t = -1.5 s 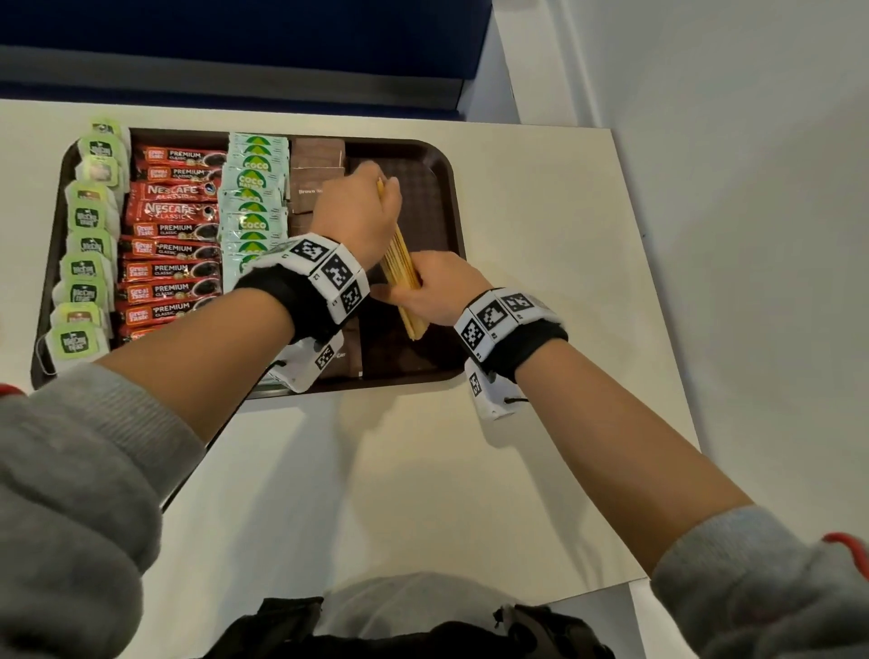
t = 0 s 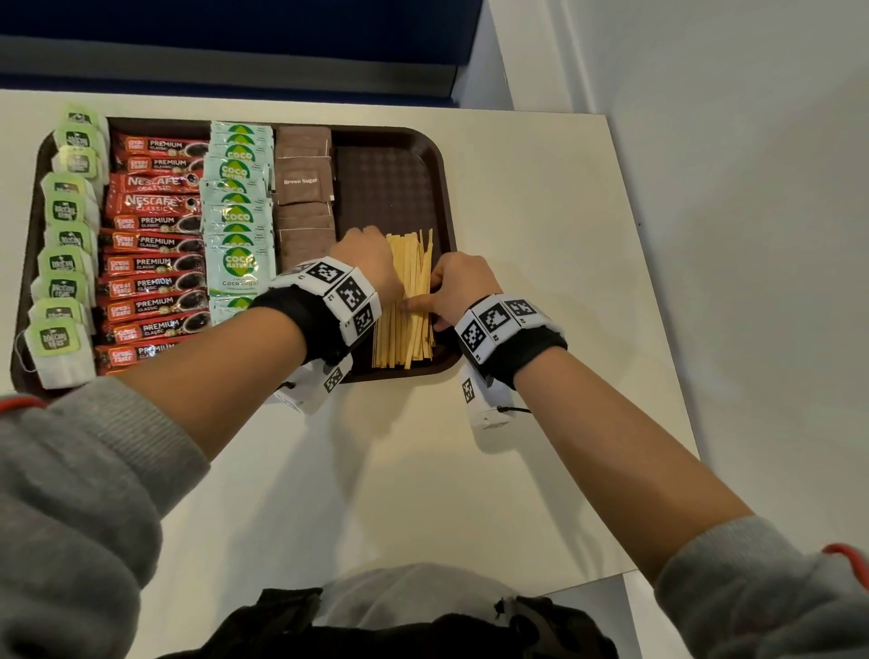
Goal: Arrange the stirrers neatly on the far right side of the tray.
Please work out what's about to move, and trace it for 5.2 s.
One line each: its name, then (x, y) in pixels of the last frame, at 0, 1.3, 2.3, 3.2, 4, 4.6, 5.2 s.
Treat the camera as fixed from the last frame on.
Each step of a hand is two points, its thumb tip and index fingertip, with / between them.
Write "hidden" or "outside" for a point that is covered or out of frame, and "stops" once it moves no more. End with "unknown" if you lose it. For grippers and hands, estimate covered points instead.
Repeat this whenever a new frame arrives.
bundle of wooden stirrers: (406, 300) (410, 302) (410, 305) (409, 306) (601, 261) stops
brown tray of sachets: (238, 250) (238, 250) (238, 250) (238, 250) (243, 259) (245, 262) (346, 261)
left hand: (396, 286)/(372, 240) (393, 279)/(367, 241) (391, 280)/(360, 247) (386, 279)/(365, 270) (292, 385)/(288, 350) (243, 381)/(276, 368) (326, 377)/(349, 365)
right hand: (400, 302)/(432, 290) (423, 243)/(412, 226) (391, 253)/(381, 227) (391, 249)/(375, 218) (339, 390)/(338, 365) (348, 376)/(336, 368) (443, 366)/(433, 356)

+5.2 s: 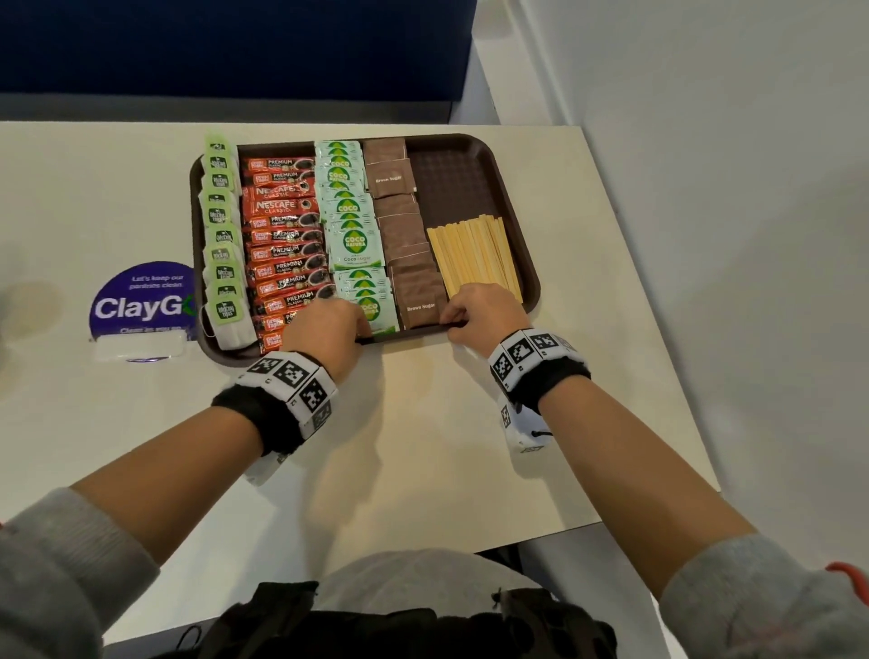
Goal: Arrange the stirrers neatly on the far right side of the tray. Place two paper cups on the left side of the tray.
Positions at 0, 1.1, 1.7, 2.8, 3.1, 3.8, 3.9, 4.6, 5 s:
brown tray of sachets: (363, 242) (486, 212) (485, 215) (487, 216) (481, 212) stops
paper cup: outside outside outside outside outside outside outside outside (142, 238)
paper cup: outside outside outside outside outside outside outside (2, 341) (84, 286)
left hand: (348, 337)/(367, 330) (452, 301)/(462, 293) (446, 303)/(456, 295) (445, 303)/(456, 294) (451, 301)/(441, 278) (13, 353)/outside outside outside (39, 321)/outside
right hand: (449, 329)/(440, 322) (565, 291)/(555, 283) (564, 293)/(556, 286) (563, 296)/(558, 288) (503, 296)/(510, 270) (70, 345)/(91, 263) outside/(19, 265) outside (70, 272)/(117, 218)

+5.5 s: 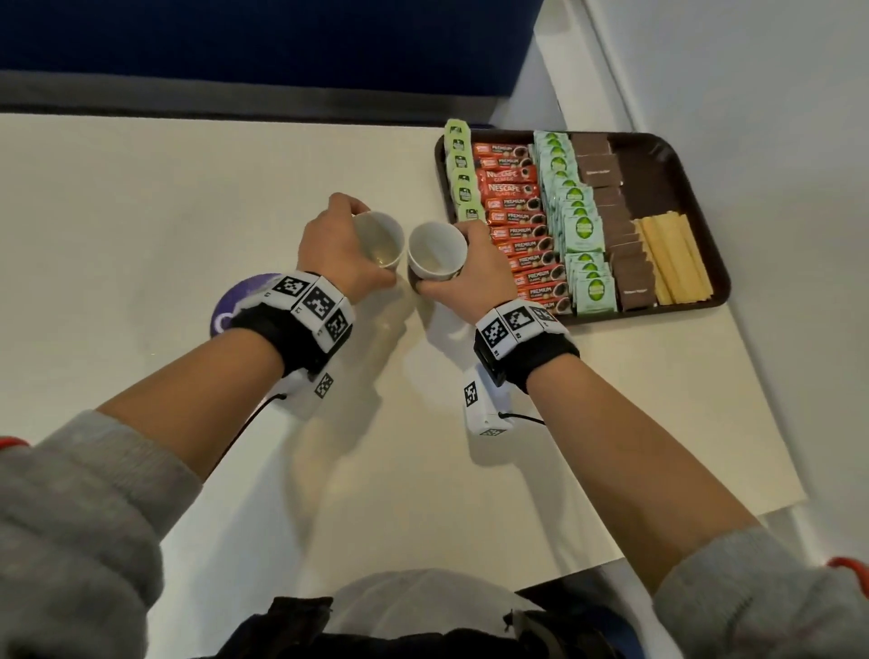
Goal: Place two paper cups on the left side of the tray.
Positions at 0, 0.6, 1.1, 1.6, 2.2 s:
paper cup: (437, 253) (452, 255) stops
paper cup: (377, 240) (422, 189) (433, 188) stops
left hand: (397, 271)/(361, 216) (439, 217)/(400, 165) (450, 213)/(409, 164) (450, 214)/(409, 169) (448, 220)/(403, 171)
right hand: (413, 282)/(448, 235) (429, 290)/(454, 240) stops

